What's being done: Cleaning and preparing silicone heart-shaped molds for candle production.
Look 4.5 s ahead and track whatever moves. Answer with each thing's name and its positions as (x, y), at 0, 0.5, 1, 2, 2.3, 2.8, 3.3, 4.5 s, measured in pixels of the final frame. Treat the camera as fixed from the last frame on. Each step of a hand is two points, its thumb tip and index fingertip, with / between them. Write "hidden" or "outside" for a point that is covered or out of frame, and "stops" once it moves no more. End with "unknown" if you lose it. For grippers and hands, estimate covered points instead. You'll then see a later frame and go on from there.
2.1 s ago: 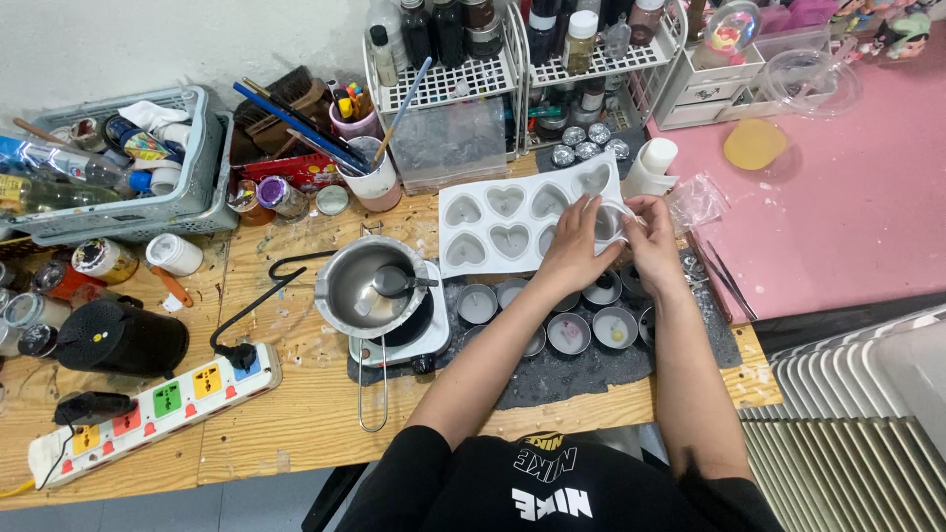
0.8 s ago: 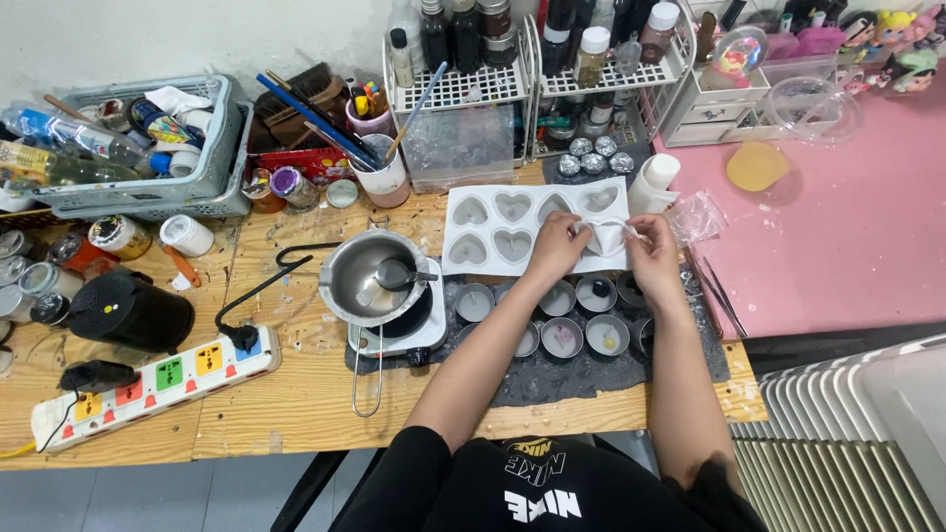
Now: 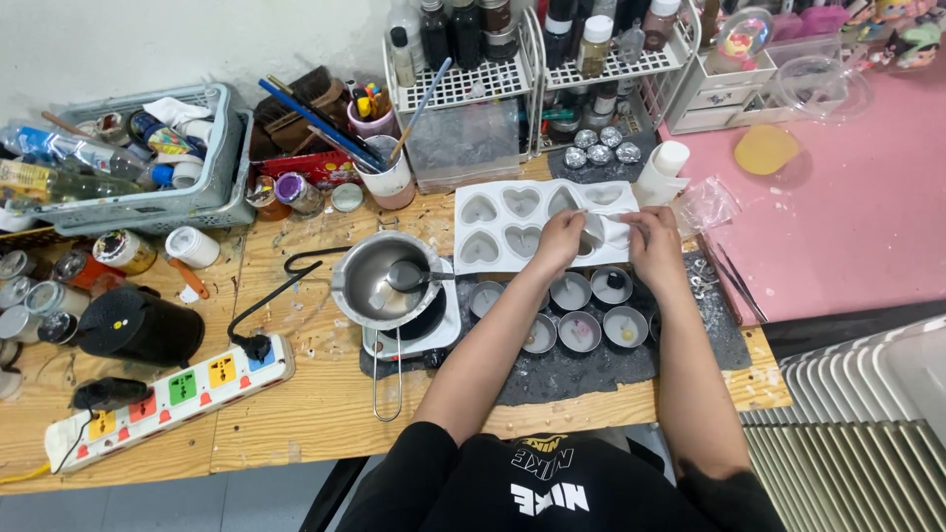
gray wax heart: (590, 229) (586, 226) (572, 210) (550, 279) (545, 278) (548, 273) (554, 266) (557, 289)
left hand: (581, 214)/(587, 219) (578, 213)/(586, 208) (556, 203)/(568, 209) (547, 282)/(539, 283) (539, 277)/(532, 282) (533, 284)/(534, 263) (522, 267)/(524, 250) (535, 277)/(535, 275)
right hand: (634, 229)/(625, 218) (631, 231)/(623, 218) (636, 233)/(632, 213) (555, 272)/(566, 266) (554, 268)/(563, 269) (561, 266)/(567, 260) (576, 268)/(559, 268) (565, 288)/(554, 288)

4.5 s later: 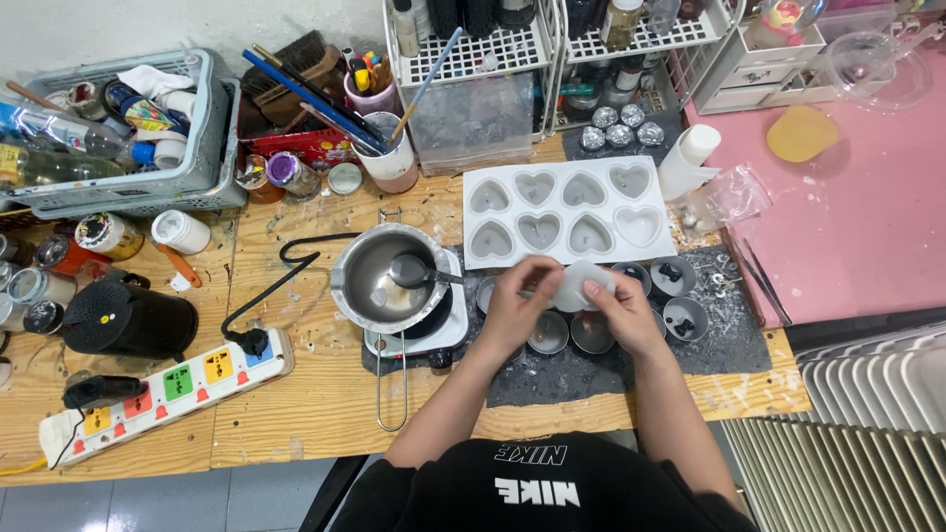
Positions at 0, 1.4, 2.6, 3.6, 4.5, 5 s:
gray wax heart: (582, 287) (605, 271) (577, 300) (574, 307) (590, 301) (593, 301)
left hand: (561, 276)/(559, 272) (548, 265)/(550, 263) (567, 293)/(573, 308) (578, 299)/(579, 299) (582, 303)/(567, 308) (585, 300)/(576, 312)
right hand: (590, 284)/(576, 283) (616, 267)/(597, 268) (598, 282)/(577, 291) (578, 295)/(570, 300) (615, 264)/(599, 278) (589, 285)/(583, 302)

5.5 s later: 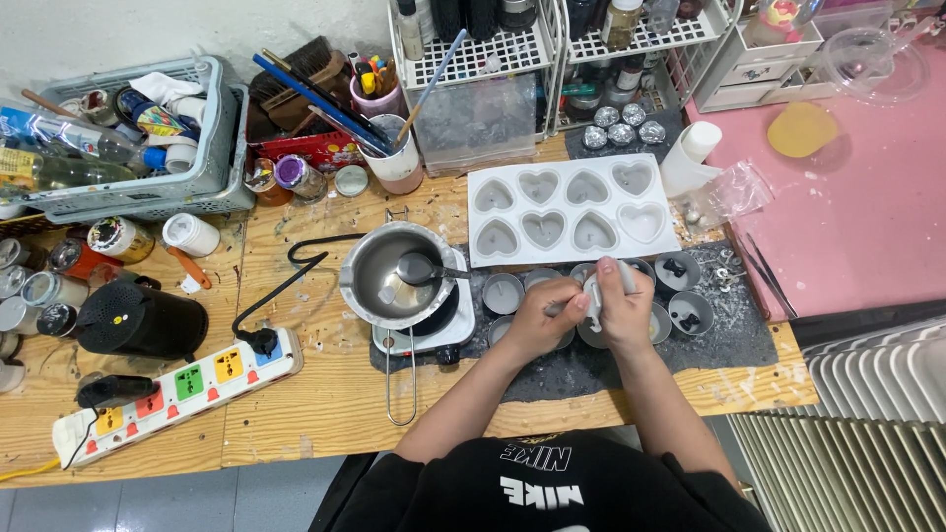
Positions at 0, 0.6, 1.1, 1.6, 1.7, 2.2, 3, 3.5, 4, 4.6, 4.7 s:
gray wax heart: (603, 291) (630, 275) (594, 281) (461, 231) (460, 221) (569, 219) (595, 276) (595, 268) (585, 268) (568, 274) (567, 274)
small gray wax fragment: hidden (566, 282) (563, 264) (491, 267) (476, 268) (405, 271) stops
left hand: (588, 300)/(579, 311) (559, 272)/(579, 286) (560, 271)/(570, 266) (525, 273)/(548, 247) (534, 265)/(554, 247) (530, 261)/(562, 258) (553, 265)/(569, 282) (583, 288)/(577, 296) (567, 273)/(570, 277) stops
right hand: (607, 262)/(590, 282) (637, 244)/(615, 278) (570, 272)/(586, 276) (443, 229)/(467, 220) (433, 218)/(461, 214) (553, 219)/(560, 225) (589, 277)/(587, 272) (585, 278)/(581, 263) (582, 292)/(584, 253) (570, 280)/(568, 256) (572, 276)/(569, 257)

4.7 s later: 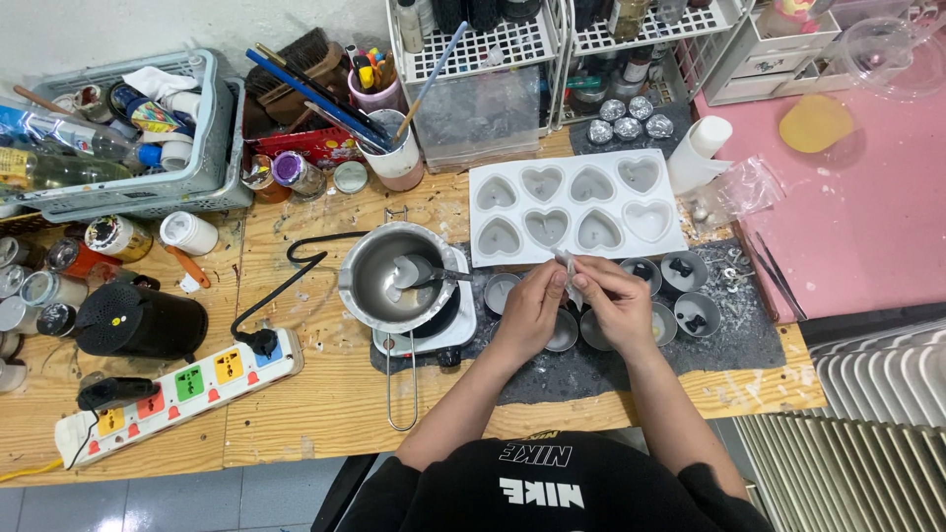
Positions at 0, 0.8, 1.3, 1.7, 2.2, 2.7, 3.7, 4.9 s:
gray wax heart: (571, 276) (563, 269) (562, 264) (565, 262) (555, 261) (572, 272) (577, 284) (583, 293)
left hand: (564, 274)/(568, 277) (565, 269)/(561, 275) (571, 276)/(564, 280) (579, 283)/(559, 280) (568, 283)/(550, 277) (579, 289)/(568, 284) (581, 289)/(575, 286) (580, 289)/(575, 296)
right hand: (576, 279)/(572, 259) (571, 278)/(563, 261) (577, 275)/(567, 259) (581, 274)/(567, 264) (582, 278)/(553, 248) (594, 269)/(576, 256) (587, 274)/(580, 262) (586, 285)/(587, 264)

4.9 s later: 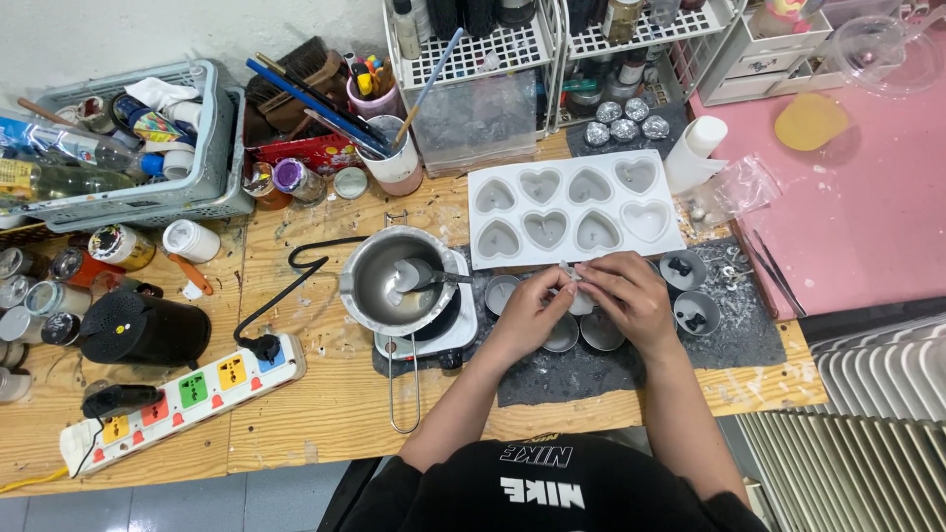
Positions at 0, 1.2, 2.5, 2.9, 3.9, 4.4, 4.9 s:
gray wax heart: (578, 294) (577, 301) (578, 298) (574, 296) (562, 293) (547, 305) (559, 337)
short white candle wick: hidden hidden hidden (578, 283) (605, 263) (607, 260) (581, 278)
left hand: (575, 289)/(570, 297) (573, 297)/(565, 300) (571, 291)/(563, 302) (564, 284)/(562, 298) (557, 286)/(549, 297) (537, 269)/(549, 282) (580, 288)/(580, 292)
right hand: (581, 286)/(581, 265) (585, 289)/(584, 281) (590, 290)/(589, 289) (591, 289)/(593, 289) (618, 258)/(604, 262) (614, 262)/(607, 267) (585, 285)/(590, 275)

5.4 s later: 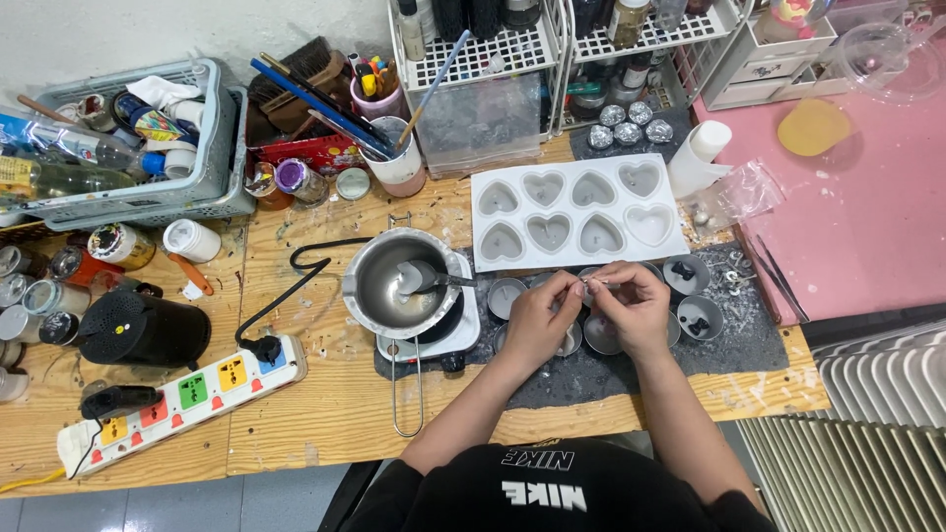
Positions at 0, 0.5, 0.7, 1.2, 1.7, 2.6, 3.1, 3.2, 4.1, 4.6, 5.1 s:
gray wax heart: (568, 340) (566, 337) (566, 337) (565, 337) (565, 338) (564, 335) (556, 327) (555, 330) (555, 289) (497, 291) hidden
short white candle wick: (584, 282) (578, 279) (579, 280) (580, 285) (574, 283) (575, 285) (558, 277) (555, 275) (528, 261) (549, 266) (571, 270)
small metal wick tab: (587, 287) (582, 282) (583, 285) (586, 288) (605, 272) hidden hidden hidden hidden hidden hidden
left hand: (582, 287)/(581, 291) (574, 280)/(574, 294) (573, 280)/(575, 294) (578, 286)/(579, 298) (578, 287)/(573, 304) (577, 282)/(587, 299) (550, 272)/(573, 281) (544, 275)/(562, 275) (534, 261)/(538, 253) (555, 279)/(563, 261) (564, 272)/(569, 268)
right hand: (594, 287)/(603, 282) (585, 289)/(595, 289) (589, 289)/(597, 288) (596, 284)/(602, 286) (618, 269)/(620, 274) (672, 274)/(668, 257) (553, 272)/(550, 258) (506, 271)/(496, 257) (556, 303)/(555, 283) (523, 274)/(520, 263) (404, 299)/(394, 284)

